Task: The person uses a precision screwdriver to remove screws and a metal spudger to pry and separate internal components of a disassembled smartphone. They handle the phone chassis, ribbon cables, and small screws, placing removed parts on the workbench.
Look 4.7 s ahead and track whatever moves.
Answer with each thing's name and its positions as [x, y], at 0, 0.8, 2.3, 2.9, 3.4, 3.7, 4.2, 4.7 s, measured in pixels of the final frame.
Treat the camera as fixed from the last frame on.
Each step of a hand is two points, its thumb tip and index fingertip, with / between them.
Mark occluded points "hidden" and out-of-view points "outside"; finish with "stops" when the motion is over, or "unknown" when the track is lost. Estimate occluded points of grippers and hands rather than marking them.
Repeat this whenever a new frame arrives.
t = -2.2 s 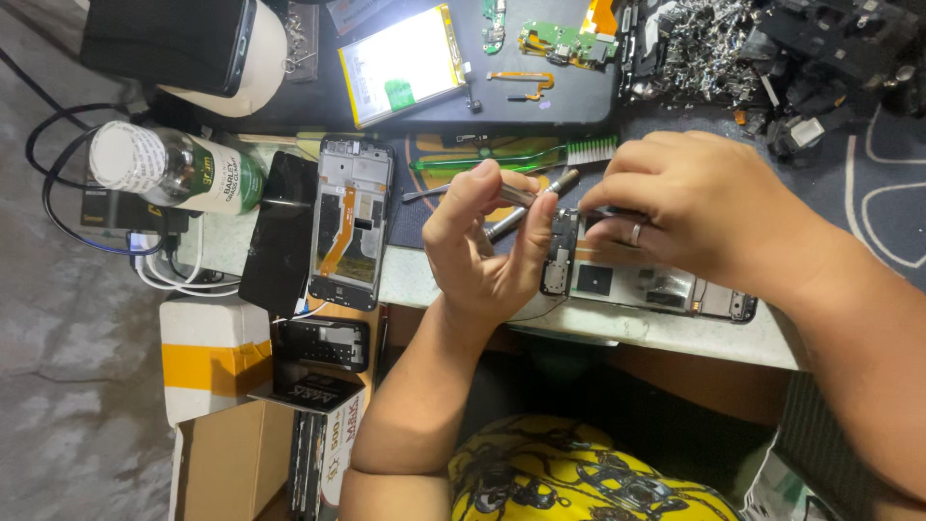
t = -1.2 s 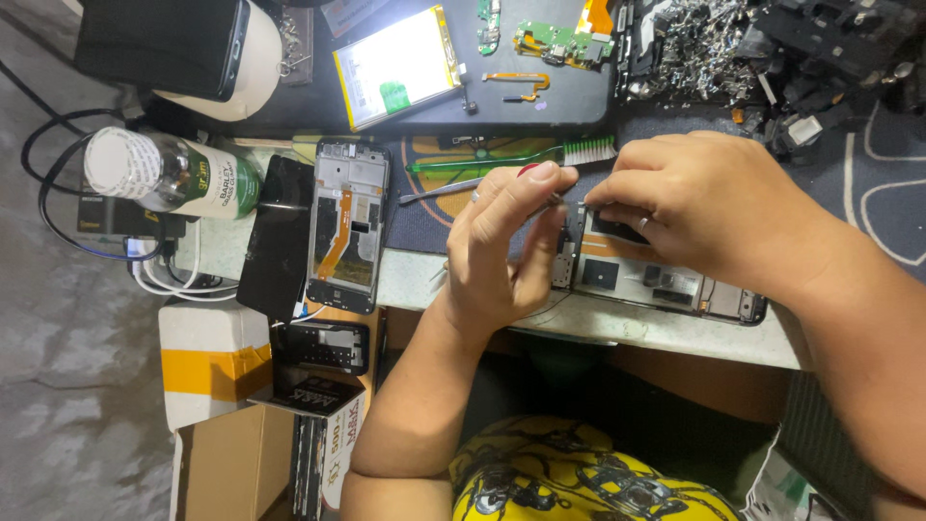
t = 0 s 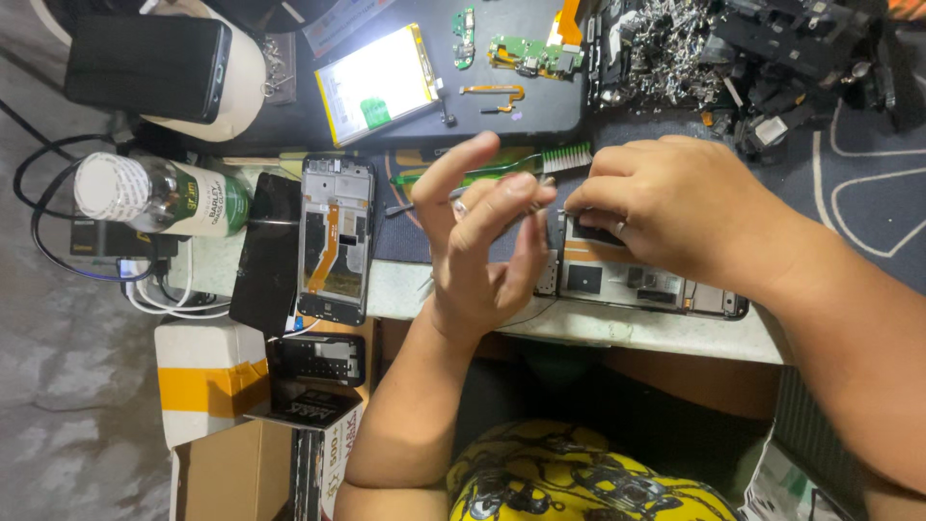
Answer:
silver precision screwdriver with red cap: [530, 203] [530, 205] [510, 204] [526, 205] [531, 202] [519, 195] [493, 199] [500, 205]
left hand: [536, 208]/[515, 181] [540, 212]/[521, 193] [536, 202]/[484, 185] [546, 204]/[512, 187] [548, 206]/[517, 180] [540, 201]/[493, 174] [533, 207]/[449, 183] [532, 213]/[452, 182]
right hand: [592, 234]/[583, 210] [592, 230]/[584, 209] [585, 227]/[581, 204] [591, 226]/[583, 209] [590, 229]/[580, 208] [595, 229]/[580, 208] [587, 229]/[580, 198] [575, 220]/[576, 202]

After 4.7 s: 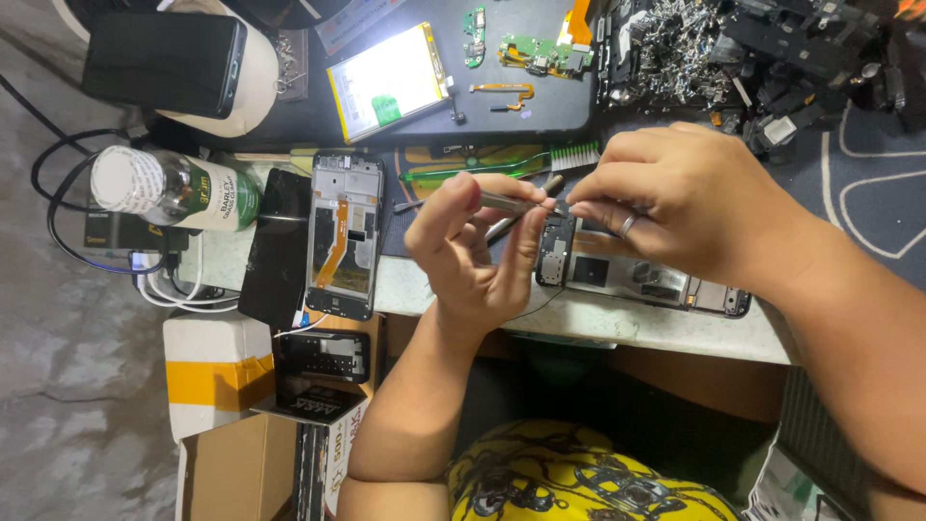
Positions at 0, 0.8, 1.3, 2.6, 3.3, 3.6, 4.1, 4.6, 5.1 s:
silver precision screwdriver with red cap: [506, 203] [538, 205] [560, 201] [560, 207] [559, 214] [556, 215] [526, 207] [514, 204] [503, 200]
left hand: [538, 211]/[459, 179] [557, 214]/[525, 186] [550, 218]/[559, 192] [564, 221]/[556, 204] [564, 222]/[552, 206] [571, 219]/[547, 202] [552, 212]/[491, 188] [547, 213]/[469, 195] [531, 205]/[468, 188]
right hand: [582, 219]/[583, 200] [603, 225]/[594, 200] [599, 220]/[601, 203] [595, 239]/[593, 205] [592, 237]/[588, 206] [591, 234]/[586, 205] [589, 233]/[584, 204] [592, 221]/[606, 201] [597, 222]/[600, 195]

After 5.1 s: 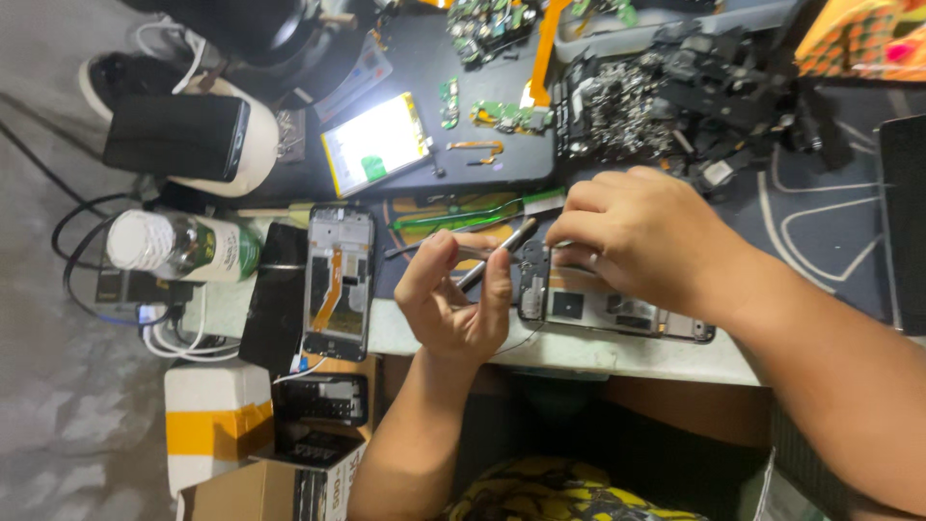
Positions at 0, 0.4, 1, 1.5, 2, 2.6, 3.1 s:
silver precision screwdriver with red cap: [473, 252] [478, 255] [488, 252] [514, 252] stops
left hand: [500, 255]/[440, 243] [499, 251]/[453, 238] [512, 251]/[468, 238] [520, 257]/[498, 240] [529, 261]/[503, 242] [531, 259]/[510, 243] [523, 257]/[508, 243]

